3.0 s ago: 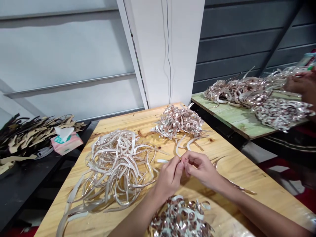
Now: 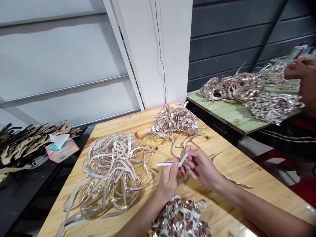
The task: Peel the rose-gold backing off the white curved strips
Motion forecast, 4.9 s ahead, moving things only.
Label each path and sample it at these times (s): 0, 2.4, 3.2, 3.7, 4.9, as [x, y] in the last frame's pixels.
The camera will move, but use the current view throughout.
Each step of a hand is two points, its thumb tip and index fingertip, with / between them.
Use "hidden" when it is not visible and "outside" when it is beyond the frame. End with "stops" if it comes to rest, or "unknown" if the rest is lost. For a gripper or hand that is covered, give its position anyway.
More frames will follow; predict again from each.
white curved strip with rose-gold backing: [173, 164] [168, 172] [165, 166] [162, 168] [168, 163]

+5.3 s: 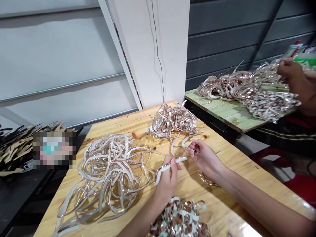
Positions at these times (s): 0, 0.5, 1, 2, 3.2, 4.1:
white curved strip with rose-gold backing: [167, 167] [149, 158] hidden hidden hidden hidden
white curved strip with rose-gold backing: hidden hidden [200, 170] [164, 165] [169, 156] [179, 169]
curled rose-gold backing film: [196, 151] [187, 189] hidden hidden hidden hidden
left hand: [173, 161]/[178, 169] [155, 151]/[160, 154] [124, 134]/[132, 132] [165, 154]/[169, 156] [179, 159]/[179, 178] [176, 169]/[184, 176]
right hand: [194, 139]/[198, 142] [178, 189]/[169, 192] unknown

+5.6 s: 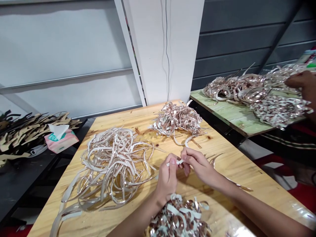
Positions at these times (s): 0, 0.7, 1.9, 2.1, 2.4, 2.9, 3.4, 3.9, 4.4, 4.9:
white curved strip with rose-gold backing: [176, 163] [175, 167] [180, 163] [180, 161] [174, 153] [167, 161] [166, 165] [168, 166] [167, 164] [163, 164]
left hand: [173, 158]/[179, 170] [179, 161]/[182, 173] [182, 157]/[188, 169] [181, 157]/[187, 167] [169, 151]/[176, 159] [164, 157]/[175, 160] [175, 157]/[179, 163] [175, 156]/[182, 167] [172, 155]/[178, 166] [166, 158]/[175, 164]
right hand: [181, 155]/[184, 165] [184, 158]/[189, 168] [194, 142]/[201, 150] [197, 141]/[205, 147] [204, 138]/[210, 144] [177, 151]/[184, 155] [176, 160]/[182, 166] [181, 154]/[185, 163] [186, 146]/[191, 155] [175, 157]/[180, 163]

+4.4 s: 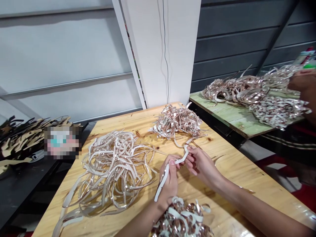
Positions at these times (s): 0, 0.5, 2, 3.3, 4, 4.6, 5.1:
left hand: [173, 158]/[179, 168] [167, 161]/[176, 166] [179, 158]/[181, 168] [182, 160]/[185, 172] [186, 163]/[188, 171] [186, 163]/[189, 171] [186, 164]/[190, 169]
right hand: [186, 149]/[191, 157] [176, 160]/[181, 165] [186, 149]/[193, 157] [192, 145]/[197, 153] [186, 150]/[191, 158] [183, 153]/[190, 163] [183, 154]/[187, 163]

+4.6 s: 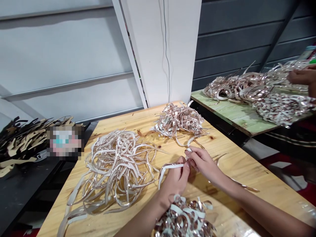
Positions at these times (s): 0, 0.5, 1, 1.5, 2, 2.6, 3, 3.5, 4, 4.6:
left hand: [188, 162]/[192, 169] [188, 162]/[192, 167] [189, 162]/[195, 165] [189, 162]/[195, 162] [189, 164]/[195, 165] [189, 164]/[196, 166] [189, 164]/[194, 167] [189, 164]/[194, 170] [189, 164]/[194, 168] [189, 164]/[195, 168]
right hand: [185, 151]/[192, 161] [185, 152]/[190, 162] [184, 153]/[189, 162] [184, 154]/[186, 163] stops

